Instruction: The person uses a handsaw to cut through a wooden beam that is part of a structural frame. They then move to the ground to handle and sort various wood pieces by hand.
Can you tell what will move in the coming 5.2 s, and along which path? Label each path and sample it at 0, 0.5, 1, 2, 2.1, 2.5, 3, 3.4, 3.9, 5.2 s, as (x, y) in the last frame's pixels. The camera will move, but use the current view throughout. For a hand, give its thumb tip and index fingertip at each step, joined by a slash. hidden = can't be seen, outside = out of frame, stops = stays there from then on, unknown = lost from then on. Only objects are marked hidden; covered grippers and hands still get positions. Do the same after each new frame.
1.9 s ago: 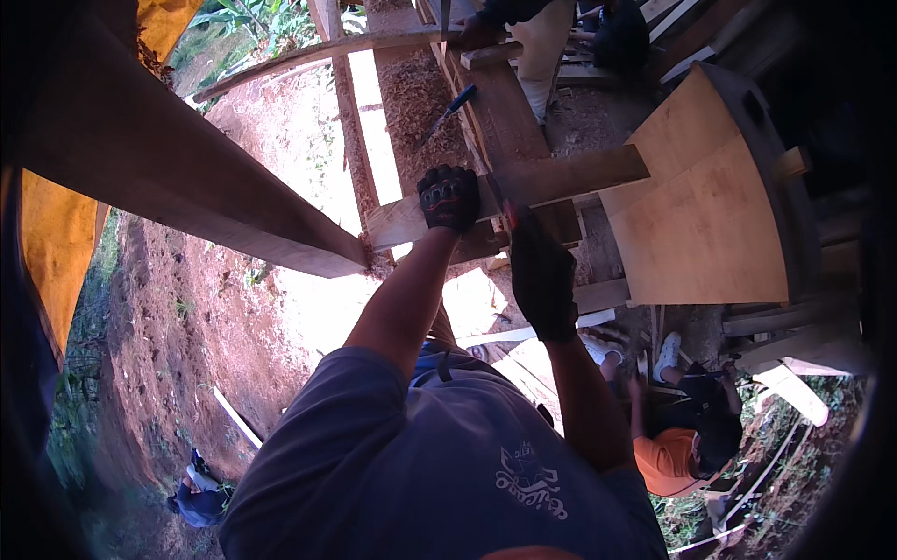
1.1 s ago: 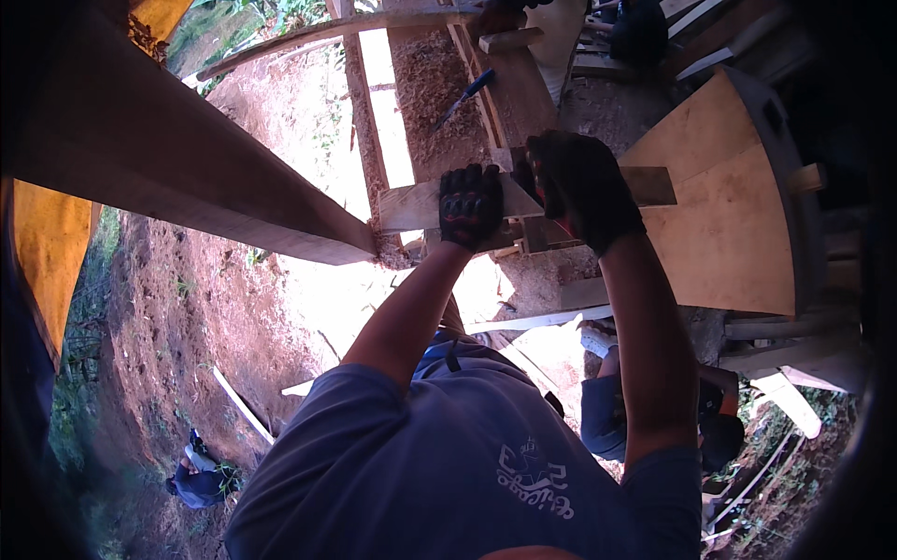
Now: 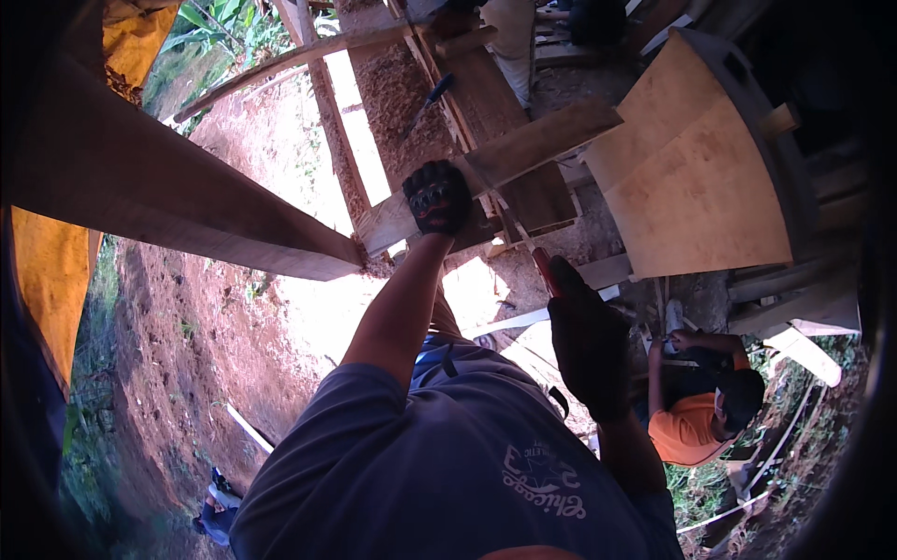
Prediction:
handsaw with red handle: (521, 231) (508, 230) (528, 242) (536, 248) (532, 243) (509, 182) (511, 198) (501, 181) (520, 195) (498, 158)
short wooden plank: (491, 167) (506, 177) (506, 173) (512, 175) (508, 171) (478, 135) (477, 143) (479, 141) (476, 140) (484, 139)
left hand: (453, 173)/(448, 172) (457, 181)/(455, 173) (458, 182)/(455, 173) (481, 210)/(463, 168) (474, 205)/(454, 161) (463, 164)/(441, 133) (461, 167)/(442, 135) (448, 146)/(442, 141) (447, 142)/(443, 137) (443, 138)/(442, 132)
right hand: (554, 304)/(551, 263) (528, 300)/(527, 277) (548, 312)/(547, 273) (559, 328)/(557, 294) (554, 319)/(550, 291) (534, 241)/(533, 214) (537, 260)/(535, 226) (527, 240)/(522, 212) (581, 284)/(577, 267) (521, 206)/(518, 180)

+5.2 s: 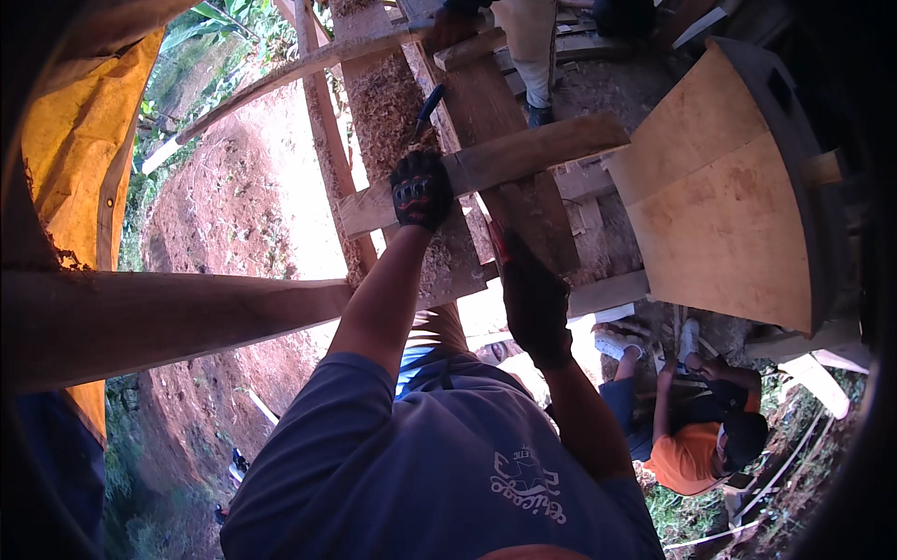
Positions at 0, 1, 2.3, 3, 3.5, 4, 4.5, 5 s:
handsaw with red handle: (485, 213) (481, 198) (479, 187) (474, 192) (473, 172) (478, 185) (486, 215) (473, 195)
right hand: (508, 269)/(506, 239) (517, 268)/(512, 243) (504, 242)/(497, 214) (496, 245)/(492, 216) (491, 226)/(486, 194) (504, 252)/(501, 226) (520, 271)/(512, 236) (493, 247)/(489, 223)

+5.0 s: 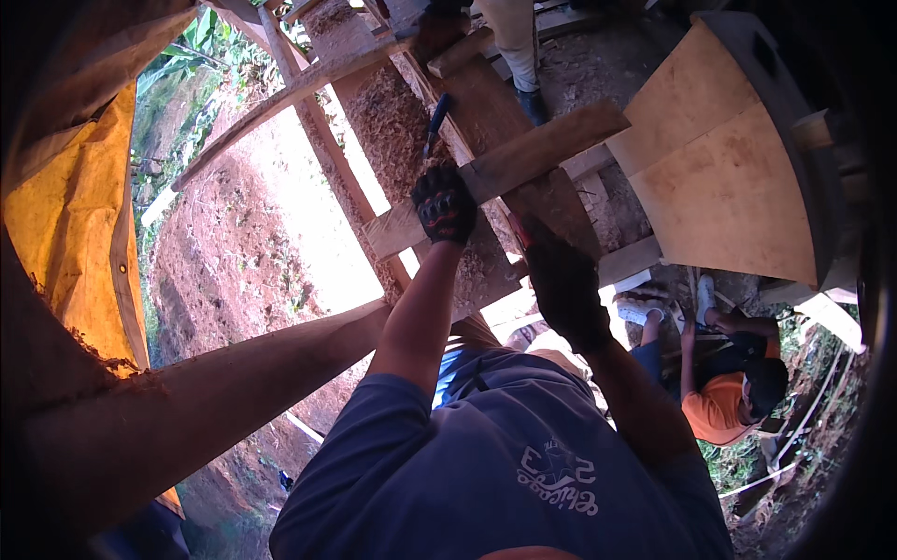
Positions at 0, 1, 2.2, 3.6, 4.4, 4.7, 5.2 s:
handsaw with red handle: (505, 210) (504, 222) (520, 239) (497, 192) (503, 205) (502, 195) (498, 207)
left hand: (456, 181)/(454, 172) (455, 184)/(450, 173) (455, 181)/(450, 171) (463, 180)/(457, 170) (461, 183)/(457, 173) (459, 180)/(456, 170) (449, 163)/(442, 157)
right hand: (529, 256)/(524, 234) (551, 261)/(536, 231) (553, 292)/(551, 261) (535, 229)/(524, 202) (539, 250)/(526, 221) (538, 224)/(534, 206) (507, 243)/(513, 204)

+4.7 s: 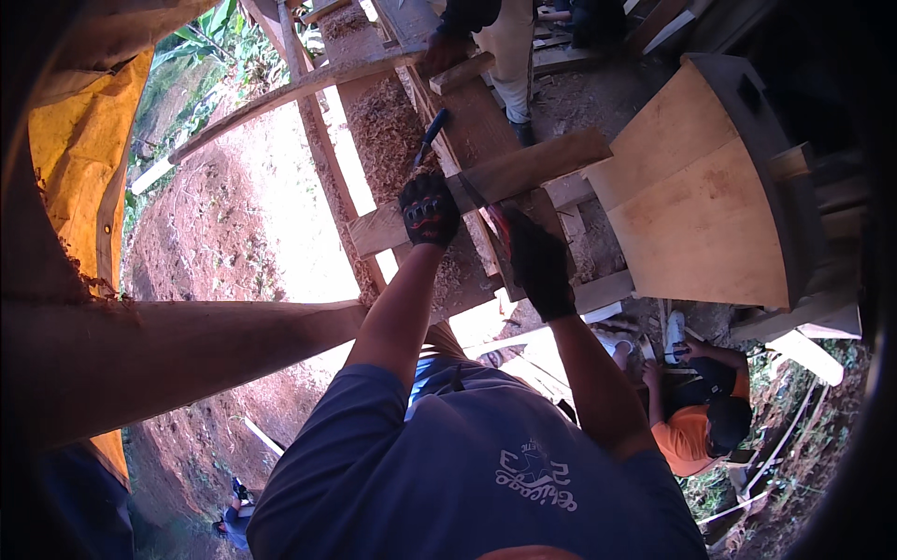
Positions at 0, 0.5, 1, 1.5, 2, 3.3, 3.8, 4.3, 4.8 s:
handsaw with red handle: (482, 204) (478, 214) (500, 268) (490, 246) (491, 237) (490, 256) (484, 237) (487, 237) (500, 267)
left hand: (442, 192)/(440, 182) (435, 175)/(429, 169) (430, 175)/(423, 170) (430, 172)/(422, 172) (431, 171)/(423, 174) (422, 166)/(411, 169) (430, 167)/(420, 167) stops
right hand: (515, 235)/(512, 218) (484, 248)/(492, 213) (532, 334)/(528, 313) (516, 303)/(511, 275) (505, 292)/(507, 262) (508, 320)/(505, 283) (502, 293)/(503, 264) (498, 307)/(501, 276) (524, 344)/(522, 312)

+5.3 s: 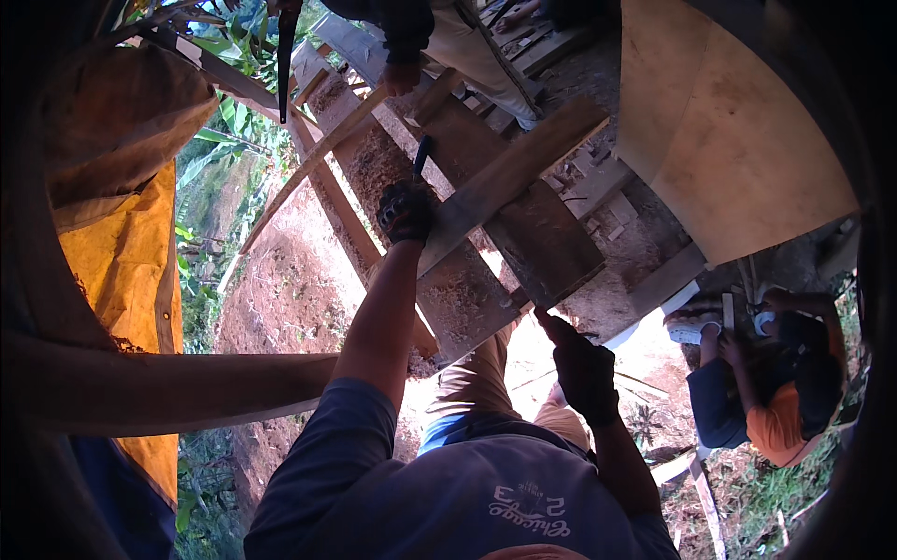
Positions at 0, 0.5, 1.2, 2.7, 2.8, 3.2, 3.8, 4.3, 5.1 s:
handsaw with red handle: (512, 280) (515, 278) (515, 276) (489, 248) (502, 255) (510, 279) (519, 297) (502, 252) (510, 275)
blue-handled chisel: (419, 164) (417, 172) (385, 184) stops
left hand: (422, 187)/(412, 192) (424, 184)/(413, 192) (398, 197)/(384, 202) (454, 208)/(444, 202) (450, 209)/(442, 206) stops
right hand: (560, 347)/(549, 329) (559, 346)/(551, 337) (558, 348)/(546, 322) (527, 297)/(516, 271) (543, 312)/(534, 290) (556, 347)/(550, 322) (577, 379)/(559, 338) (548, 313)/(539, 292) (552, 338)/(538, 305)

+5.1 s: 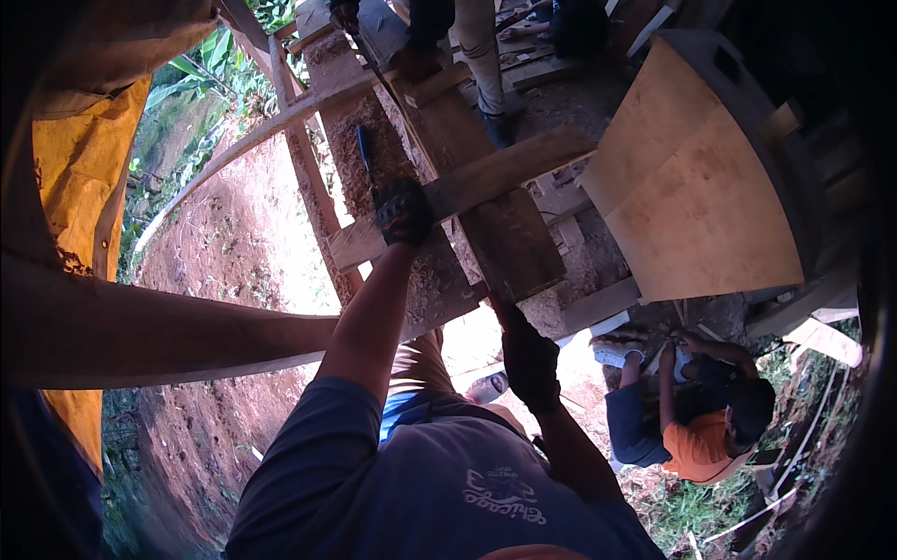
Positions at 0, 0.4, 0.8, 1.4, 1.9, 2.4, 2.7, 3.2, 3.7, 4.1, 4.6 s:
handsaw with red handle: (478, 269) (465, 225) (486, 264) (459, 222) (483, 272) (453, 207) (457, 214) (488, 268) (461, 215) (452, 207) (459, 215)
left hand: (418, 196)/(413, 190) (424, 197)/(420, 188) (421, 196)/(413, 186) (419, 194)/(410, 183) (418, 193)/(409, 184) (415, 189)/(407, 182) (419, 194)/(412, 186) (426, 194)/(422, 188) (425, 199)/(421, 193) (428, 194)/(420, 190) (439, 197)/(429, 192)
right hand: (507, 334)/(500, 301) (506, 297)/(498, 274) (523, 345)/(518, 314) (480, 278)/(478, 262) (529, 359)/(526, 329) (487, 256)/(484, 241) (485, 267)/(482, 247) (532, 347)/(526, 323) (496, 250)/(491, 226) (475, 243)/(474, 224) (494, 261)/(485, 226)

